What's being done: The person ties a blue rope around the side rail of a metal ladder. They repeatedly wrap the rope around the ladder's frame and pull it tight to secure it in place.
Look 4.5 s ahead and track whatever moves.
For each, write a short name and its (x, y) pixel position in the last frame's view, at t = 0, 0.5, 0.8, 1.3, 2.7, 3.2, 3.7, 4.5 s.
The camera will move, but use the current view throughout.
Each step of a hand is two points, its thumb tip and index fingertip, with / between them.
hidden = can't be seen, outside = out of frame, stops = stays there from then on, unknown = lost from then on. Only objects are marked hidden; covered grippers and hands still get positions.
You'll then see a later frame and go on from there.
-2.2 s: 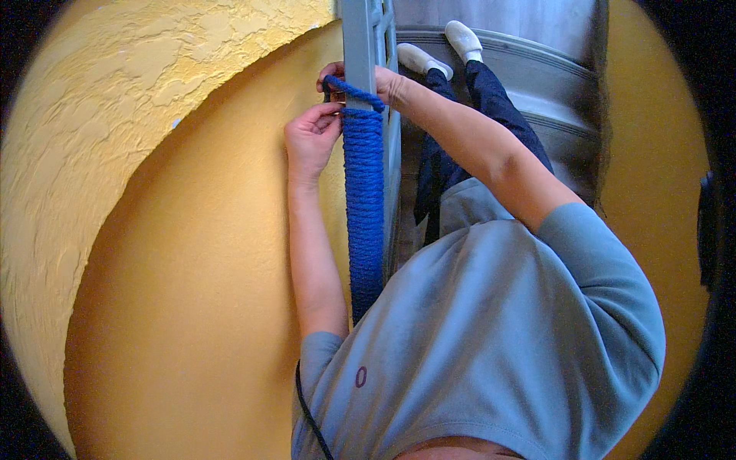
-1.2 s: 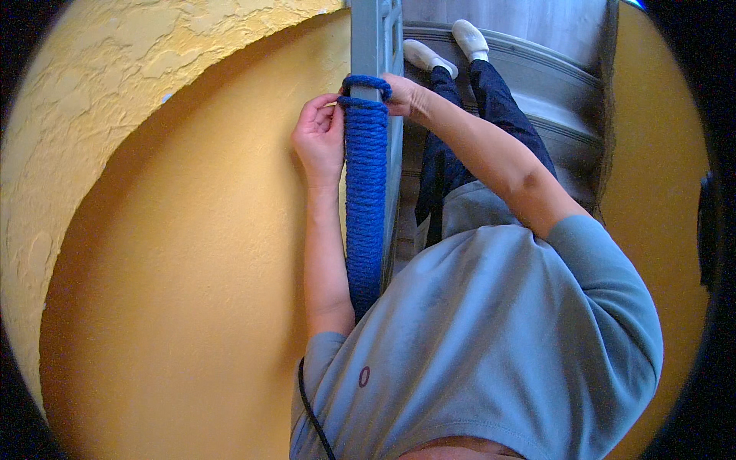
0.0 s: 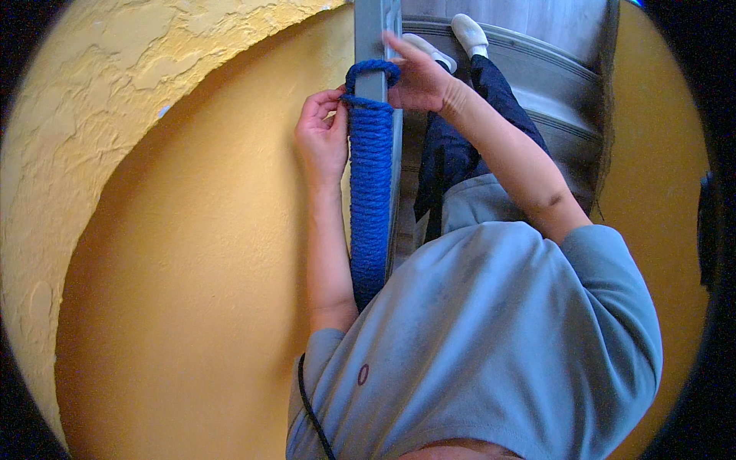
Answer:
blue rope: (370, 170) (373, 169) (384, 165) (391, 160) (375, 154) (365, 163) (368, 208) (359, 175)
left hand: (343, 99)/(339, 91) (347, 98)/(342, 90) (357, 95)/(351, 87) (363, 89)/(355, 82) (351, 91)/(353, 91) (347, 95)/(352, 94) (389, 125)/(353, 112) (382, 113)/(380, 102)
right hand: (381, 44)/(356, 69) (359, 69)/(364, 65) (371, 60)/(372, 61) (371, 61)/(374, 63) (396, 83)/(400, 88) (391, 90)/(396, 95) (384, 100)/(385, 104) (369, 97)/(378, 91)

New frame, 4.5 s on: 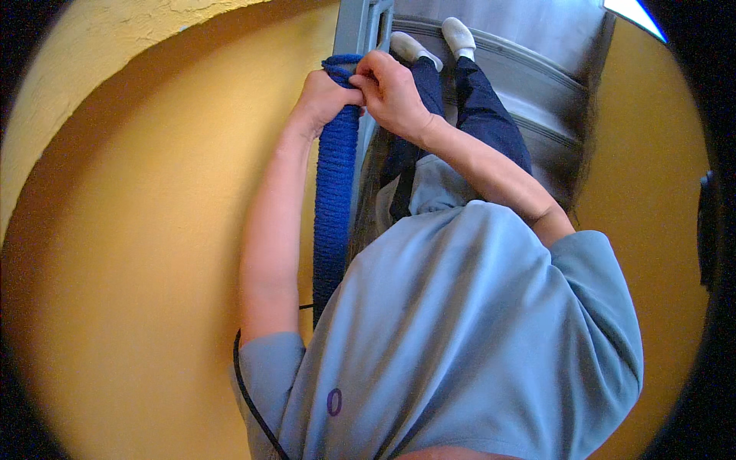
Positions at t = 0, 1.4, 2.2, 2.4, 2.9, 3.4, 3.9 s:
blue rope: (337, 159) (353, 123) (348, 48) (338, 160) (336, 188) (344, 83) (338, 84)
left hand: (364, 98)/(363, 88) (372, 76)/(366, 70) (376, 71)/(354, 73) (370, 56)/(348, 68) (356, 57)/(345, 65) (331, 51)/(316, 67) (325, 52)/(294, 59)
right hand: (352, 80)/(362, 75) (362, 57)/(372, 64) (358, 47)/(368, 54) (349, 50)/(358, 50) (332, 53)/(337, 44) (358, 25)/(364, 38) (351, 62)/(353, 57)

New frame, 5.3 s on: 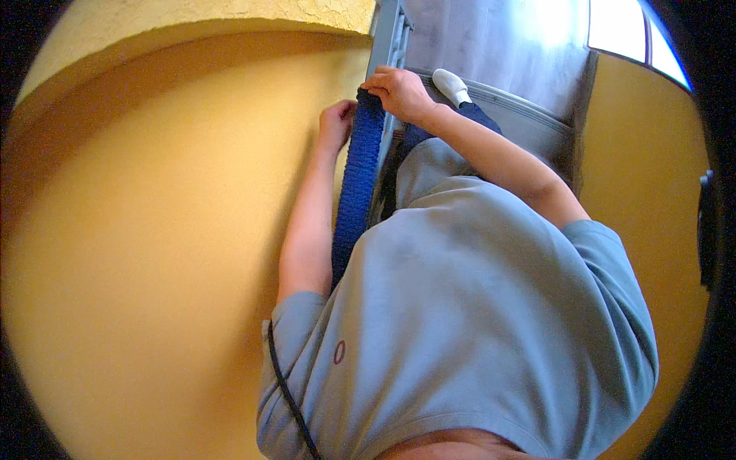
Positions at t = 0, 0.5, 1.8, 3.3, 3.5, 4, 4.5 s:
blue rope: (361, 163) (365, 151) (353, 179) (376, 204) (368, 185) (373, 182) (370, 176)
left hand: (356, 110)/(360, 107) (373, 114)/(378, 114) (368, 107)/(346, 115) (401, 115)/(370, 115) (389, 111)/(367, 119) (397, 119)/(384, 120) (388, 104)/(367, 110)
right hand: (374, 90)/(365, 87) (390, 83)/(386, 94) (401, 109)/(401, 116) (373, 137)/(367, 134) (382, 139)/(378, 136) (388, 138)/(382, 133) (403, 127)/(393, 107)

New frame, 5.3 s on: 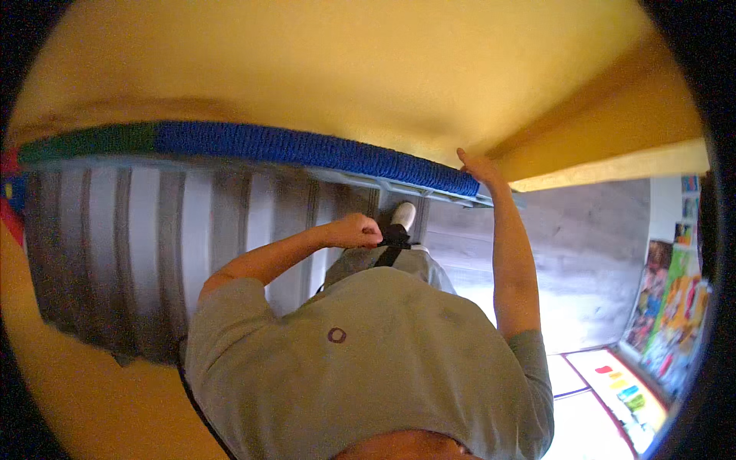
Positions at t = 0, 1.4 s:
blue rope: (333, 153) (392, 158)
left hand: (379, 239)/(376, 239) (507, 185)/(503, 175)
right hand: (456, 157)/(464, 171) (474, 145)/(473, 160)

